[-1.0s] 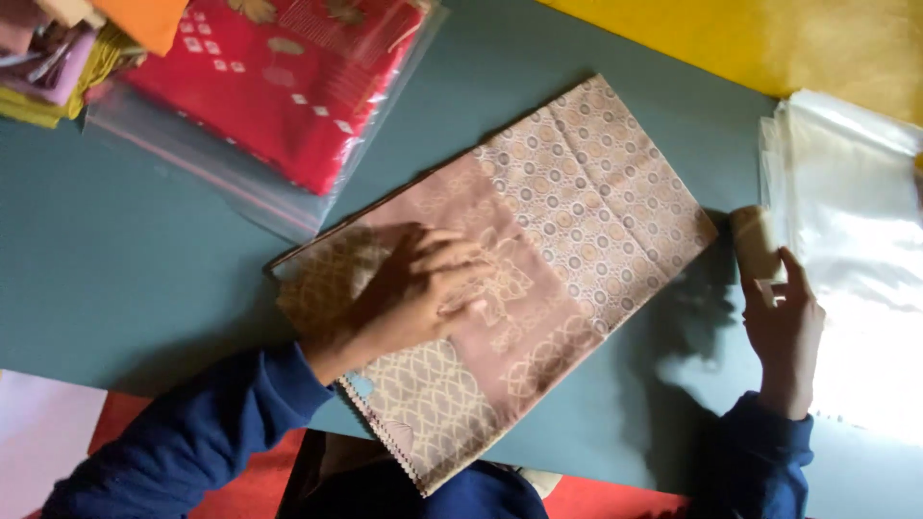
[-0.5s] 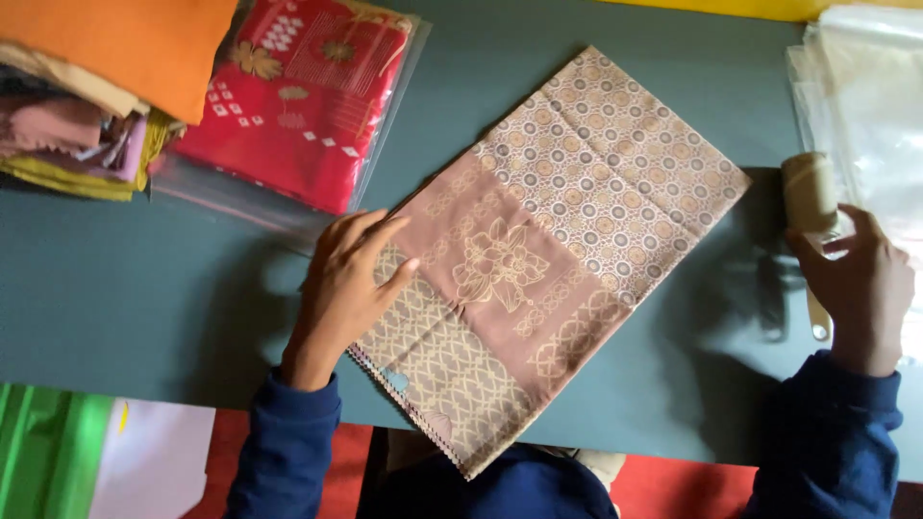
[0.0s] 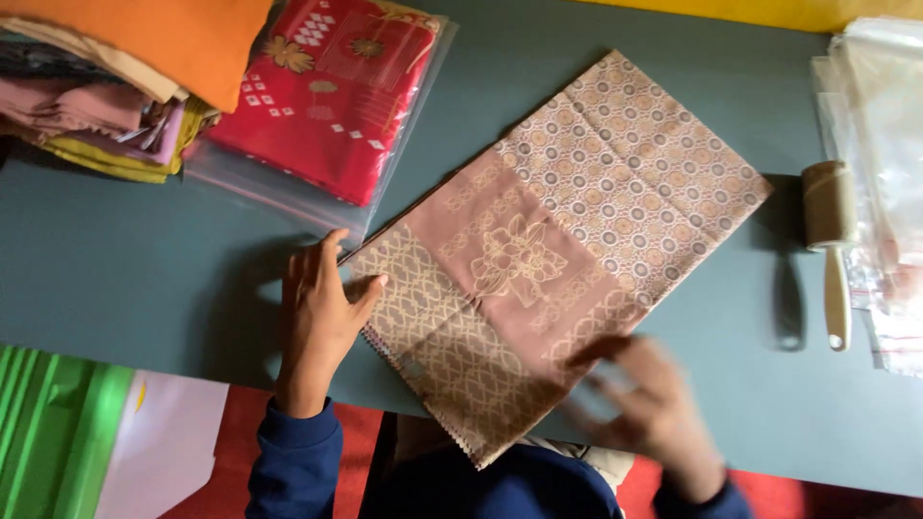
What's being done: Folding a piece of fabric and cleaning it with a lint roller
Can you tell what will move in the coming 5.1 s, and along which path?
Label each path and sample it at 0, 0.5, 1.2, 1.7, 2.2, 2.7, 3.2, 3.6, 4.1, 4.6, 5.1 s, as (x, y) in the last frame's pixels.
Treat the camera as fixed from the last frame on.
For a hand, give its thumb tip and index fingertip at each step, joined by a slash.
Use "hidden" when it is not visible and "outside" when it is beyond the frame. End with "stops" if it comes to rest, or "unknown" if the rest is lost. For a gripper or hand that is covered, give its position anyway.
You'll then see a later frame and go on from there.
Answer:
pink patterned fabric: (548, 252) (547, 246) (546, 243) (543, 243) (543, 242) (561, 237) (587, 208) (554, 233) (561, 231) (566, 228) (572, 231)
left hand: (381, 279)/(346, 231) (372, 275)/(353, 264) (345, 279)/(334, 228) (325, 315)/(363, 283) (365, 321)/(372, 271) (335, 270)/(365, 261) (499, 82)/(486, 81) (540, 124)/(525, 123) (561, 117)/(565, 98) (548, 112)/(558, 85) (550, 108)/(562, 74)
right hand: (573, 403)/(577, 374) (494, 437)/(495, 422) (492, 451)/(481, 435) (493, 459)/(505, 457) (507, 458)/(518, 455) (598, 445)/(585, 442) (740, 310)/(734, 310) (690, 231)/(710, 221) (718, 230)/(726, 222) (731, 231)/(733, 222) (724, 234)/(730, 224)

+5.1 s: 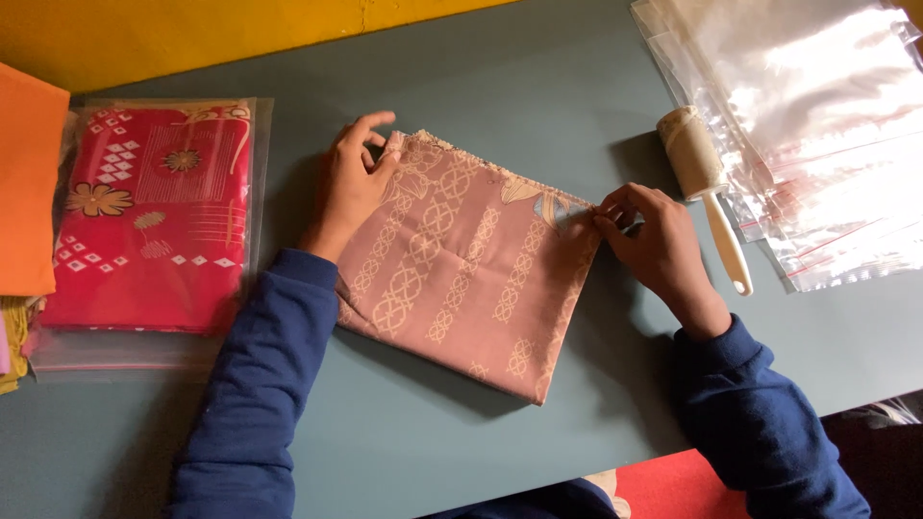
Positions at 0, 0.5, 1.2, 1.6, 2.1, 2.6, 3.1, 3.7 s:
left hand: (394, 155)/(391, 119) (444, 188)/(441, 132) (401, 275)/(396, 212) (381, 288)/(382, 234) (433, 328)/(420, 246) (461, 358)/(418, 247) (471, 372)/(483, 321) (415, 339)/(419, 338)
right hand: (602, 223)/(604, 213) (543, 253)/(549, 187) (490, 354)/(464, 281) (494, 401)/(445, 304) (472, 422)/(438, 300) (482, 383)/(476, 251) (600, 224)/(645, 134) (690, 192)/(705, 133)

